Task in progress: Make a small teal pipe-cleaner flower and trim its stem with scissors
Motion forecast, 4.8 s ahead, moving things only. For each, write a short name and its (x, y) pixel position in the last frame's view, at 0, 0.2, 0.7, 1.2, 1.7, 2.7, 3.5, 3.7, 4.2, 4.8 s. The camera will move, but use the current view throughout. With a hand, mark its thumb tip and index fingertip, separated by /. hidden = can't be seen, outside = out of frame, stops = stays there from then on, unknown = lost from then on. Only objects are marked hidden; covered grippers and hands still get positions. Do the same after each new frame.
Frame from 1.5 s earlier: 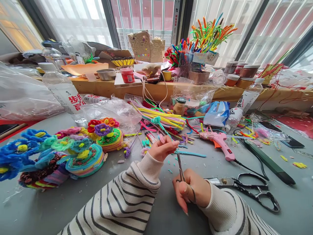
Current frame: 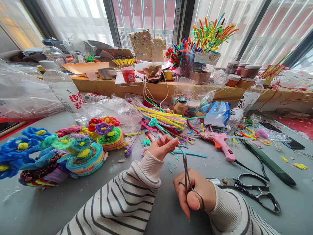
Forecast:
teal pipe-cleaner flower: (159, 129) (158, 126) (167, 127) (175, 133) (175, 130) (167, 129) (169, 123) (170, 123) (176, 127) (172, 126)
small metal scissors: (186, 173) (193, 166) (185, 168) (183, 170) (183, 170) (203, 157) (185, 163) (182, 166) (182, 167) (180, 168)
left hand: (180, 140)/(173, 146) (177, 139)/(174, 142) (180, 144)/(175, 148) (183, 151)/(179, 150) (184, 150)/(181, 150) (180, 143)/(174, 147) (179, 142)/(180, 142) (178, 143)/(180, 144) (180, 144)/(179, 147) (180, 143)/(178, 147)
right hand: (191, 203)/(188, 218) (199, 187)/(190, 211) (192, 190)/(178, 211) (188, 195)/(182, 214) (184, 191)/(184, 214) (186, 159)/(179, 172) (192, 184)/(161, 184) (186, 185)/(164, 198) (184, 188)/(167, 204) (180, 186)/(177, 216)

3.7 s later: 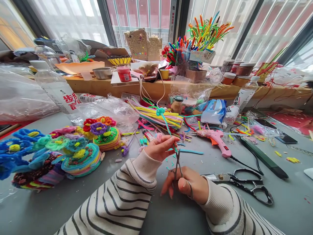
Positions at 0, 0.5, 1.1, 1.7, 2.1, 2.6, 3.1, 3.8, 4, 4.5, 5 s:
teal pipe-cleaner flower: (165, 121) (172, 125) (168, 125) (157, 128) (160, 127) (156, 126) (148, 128) (160, 124) (159, 127) (156, 125) (170, 128)
small metal scissors: (178, 163) (178, 165) (176, 165) (179, 165) (179, 166) (179, 166) (181, 164) (179, 165) (180, 164) (179, 163) (179, 170)
left hand: (174, 141)/(176, 142) (176, 142)/(175, 145) (176, 141)/(174, 145) (176, 142)/(173, 147) (177, 143)/(175, 147) (177, 143)/(175, 145) (175, 137)/(169, 143) (178, 141)/(174, 148) (179, 142)/(173, 148) (174, 136)/(171, 137) (177, 142)/(179, 143)
right hand: (181, 181)/(161, 195) (179, 185)/(163, 201) (175, 183)/(174, 212) (184, 184)/(180, 207) (185, 187)/(181, 208) (180, 181)/(179, 207) (181, 179)/(181, 205) (181, 181)/(186, 206) (180, 176)/(186, 204) (175, 174)/(182, 202) (192, 195)/(185, 216)

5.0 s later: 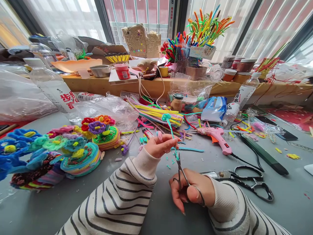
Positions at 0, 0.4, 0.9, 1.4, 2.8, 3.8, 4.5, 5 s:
teal pipe-cleaner flower: (170, 126) (169, 127) (174, 131) (168, 126) (165, 123) (169, 124) (167, 121) (170, 122)
right hand: (192, 194)/(186, 214) (193, 200)/(187, 216) (194, 202)/(188, 219) (181, 191)/(185, 215) (178, 184)/(186, 211) (180, 193)/(182, 211) (174, 182)/(183, 211) (179, 183)/(180, 215)

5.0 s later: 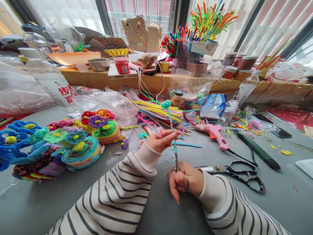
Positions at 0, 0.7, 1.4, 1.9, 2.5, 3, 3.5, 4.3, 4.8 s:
teal pipe-cleaner flower: (170, 117) (169, 117) (173, 119) (169, 117) (166, 120) (156, 122) (165, 118) stops
left hand: (177, 135)/(179, 134) (177, 135)/(178, 133) (178, 137)/(180, 137) (175, 132)/(177, 132) (174, 131)/(176, 132) (174, 130)/(173, 135) (177, 133)/(171, 138) (178, 135)/(173, 139) (180, 138)/(171, 139)
right hand: (178, 175)/(178, 204) (182, 175)/(180, 199) (172, 172)/(182, 196) (180, 181)/(178, 203) (172, 175)/(180, 203) (181, 186)/(174, 206) (181, 185)/(169, 202) (178, 184)/(178, 204) (182, 181)/(170, 200)

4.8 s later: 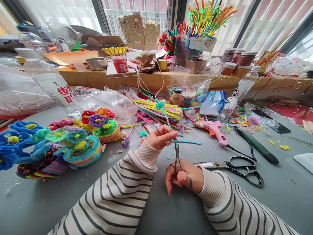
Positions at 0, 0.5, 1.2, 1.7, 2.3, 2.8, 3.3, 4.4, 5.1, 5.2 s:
teal pipe-cleaner flower: (165, 116) (163, 114) (167, 112) (158, 112) (165, 110) (156, 112) (164, 111) (160, 112) stops
right hand: (181, 176)/(171, 195) (182, 165)/(177, 199) (186, 165)/(176, 196) (181, 159)/(178, 190) (185, 157)/(175, 191) (182, 157)/(177, 190) (186, 153)/(177, 188) (189, 150)/(175, 185) (181, 155)/(180, 186) (186, 153)/(177, 186)

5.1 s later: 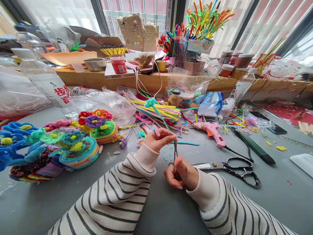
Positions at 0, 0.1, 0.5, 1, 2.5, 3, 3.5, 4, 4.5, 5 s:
teal pipe-cleaner flower: (158, 112) (157, 114) (159, 114) (159, 113) (170, 122) (170, 122) (168, 118) (169, 119) (167, 118) (162, 117)
small metal scissors: (176, 153) (177, 153) (176, 153) (177, 151) (173, 160) stops
left hand: (178, 138)/(171, 139) (178, 138)/(172, 139) (178, 138)/(172, 140) (177, 138)/(171, 139) (177, 137)/(172, 142) (176, 137)/(169, 144) (174, 135)/(173, 139) (175, 136)/(173, 140) (174, 135)/(173, 139) (173, 133)/(171, 136)
right hand: (178, 157)/(177, 188) (184, 155)/(174, 188) (184, 155)/(174, 190) (187, 151)/(171, 184) (177, 179)/(172, 201) (178, 178)/(178, 201) (172, 175)/(173, 203) (174, 174)/(171, 200) (176, 170)/(172, 198) (165, 171)/(173, 197)

